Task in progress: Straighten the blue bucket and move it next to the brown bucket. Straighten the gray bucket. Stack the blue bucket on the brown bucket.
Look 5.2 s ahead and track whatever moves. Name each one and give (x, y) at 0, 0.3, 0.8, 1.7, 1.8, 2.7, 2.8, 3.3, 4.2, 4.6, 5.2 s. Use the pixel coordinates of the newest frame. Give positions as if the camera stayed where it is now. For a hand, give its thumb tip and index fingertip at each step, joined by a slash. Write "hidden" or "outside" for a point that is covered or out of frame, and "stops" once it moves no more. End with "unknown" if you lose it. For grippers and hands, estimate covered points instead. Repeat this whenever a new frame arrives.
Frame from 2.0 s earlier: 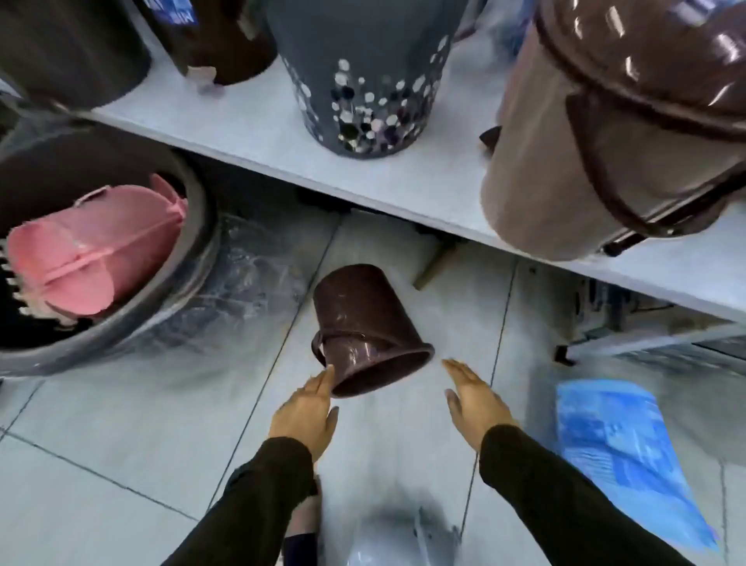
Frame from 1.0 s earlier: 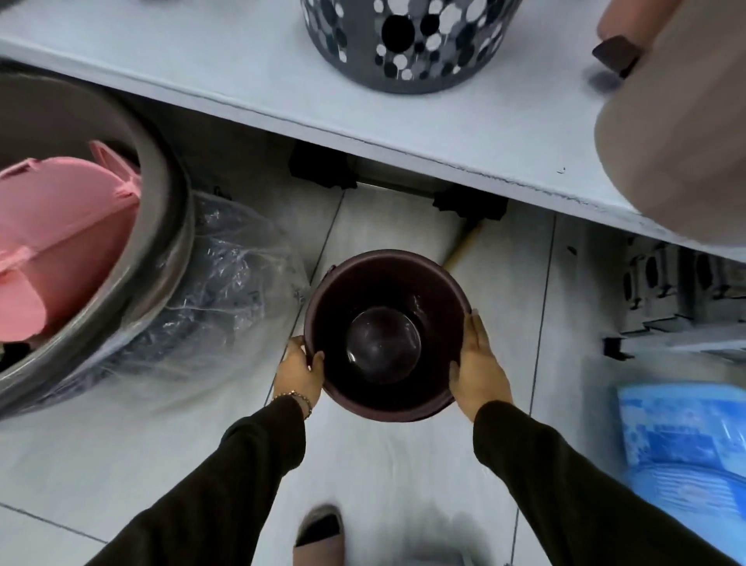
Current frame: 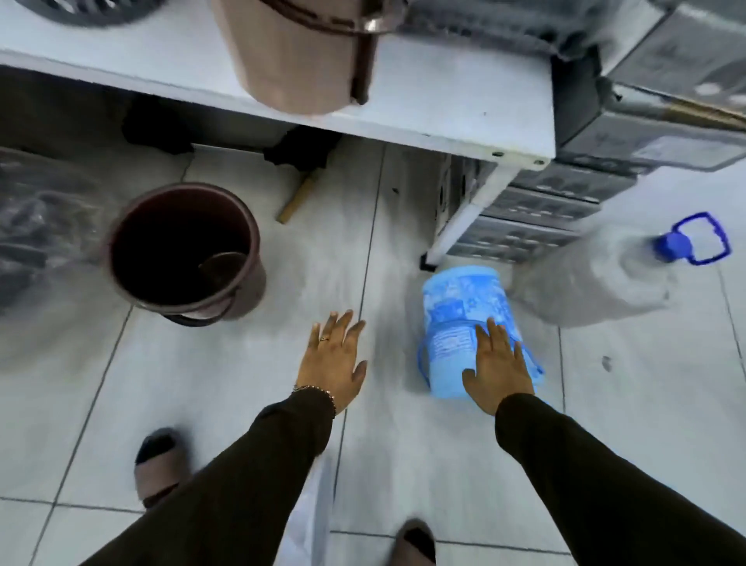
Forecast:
blue plastic bucket: (470, 330) (470, 330) (462, 338) (443, 300) (443, 300) (443, 300) (443, 300) (443, 300) (432, 303) (305, 274) (105, 206)
light gray plastic bucket: (307, 513) (307, 513) (307, 513) (307, 513) (307, 513) (318, 433) (320, 438) (330, 462) stops
left hand: (364, 356)/(360, 316) (459, 403)/(450, 371) (437, 340)/(429, 333) (396, 367)/(387, 332) (373, 406)/(390, 373) (257, 517)/(268, 514) (261, 529)/(272, 524) (274, 535)/(299, 485) (398, 341)/(355, 316) (236, 348)/(200, 333) (59, 263)/(36, 260)
right hand: (470, 369)/(482, 325) (542, 397)/(549, 364) (523, 330)/(535, 300) (483, 361)/(496, 325) (467, 388)/(483, 348) (327, 538)/(315, 531) (341, 537)/(329, 535) (381, 543)/(374, 480) (467, 349)/(465, 344) (385, 321)/(388, 308) (187, 237)/(198, 228)

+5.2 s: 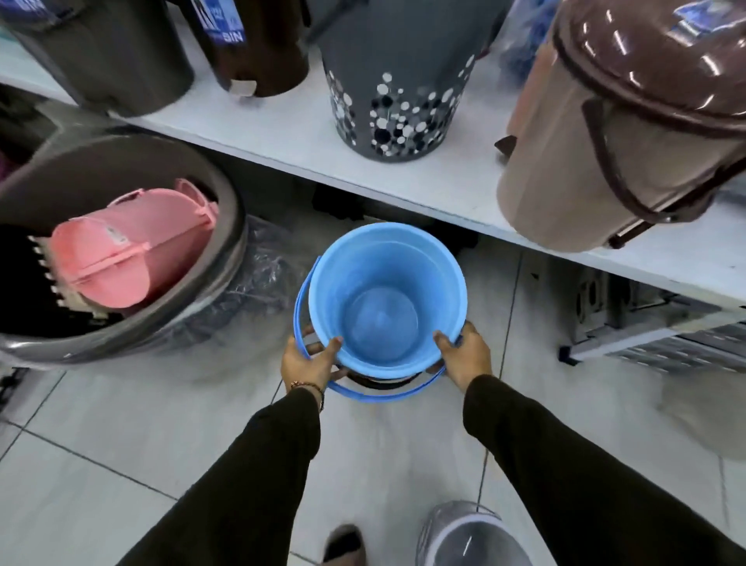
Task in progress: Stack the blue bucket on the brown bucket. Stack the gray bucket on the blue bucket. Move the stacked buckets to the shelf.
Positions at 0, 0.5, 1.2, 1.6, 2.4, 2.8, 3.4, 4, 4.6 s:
brown plastic bucket: (379, 380) (379, 380) (379, 380) (379, 380) (379, 380) (379, 380) (378, 402) (378, 449) (241, 504)
blue plastic bucket: (386, 303) (376, 330) (392, 402) (392, 402) (392, 402) (392, 402) (385, 284) (413, 332) hidden
light gray plastic bucket: (472, 540) (472, 540) (472, 540) (473, 553) (403, 325) (379, 334) (389, 343) (421, 383) (403, 256)
left hand: (341, 342)/(320, 335) (341, 370)/(307, 341) outside/(404, 547) outside (369, 385)/(347, 372) (341, 364)/(327, 357) (342, 362)/(350, 378) (356, 405)/(343, 399) outside/(96, 315)
right hand: (437, 335)/(444, 328) (420, 361)/(428, 348) outside outside (464, 370)/(467, 361) (413, 361)/(423, 349) (415, 367)/(438, 347) (443, 432)/(455, 418) (528, 458)/(549, 419)

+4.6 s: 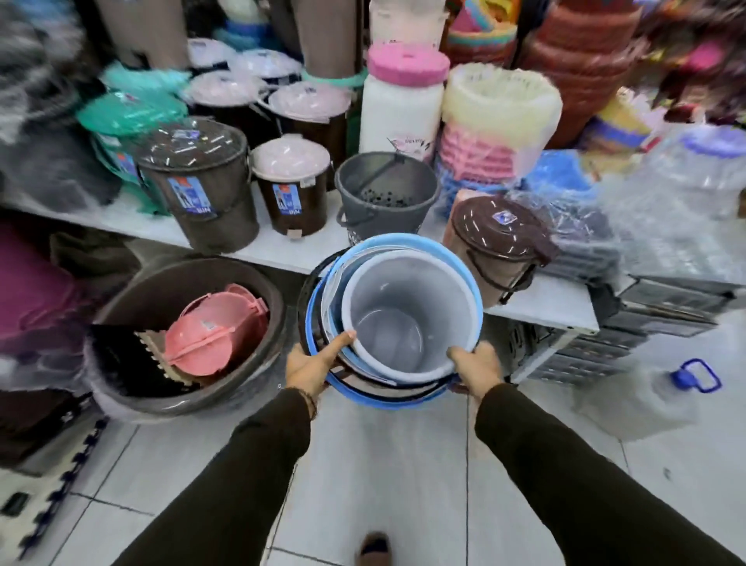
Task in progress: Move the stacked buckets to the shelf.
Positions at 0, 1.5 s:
brown plastic bucket: (379, 387) (373, 208)
blue plastic bucket: (414, 246) (394, 102)
light gray plastic bucket: (408, 315) (391, 167)
left hand: (356, 338)/(339, 334) (354, 166)/(335, 186)
right hand: (452, 353)/(457, 348) (412, 177)/(433, 192)

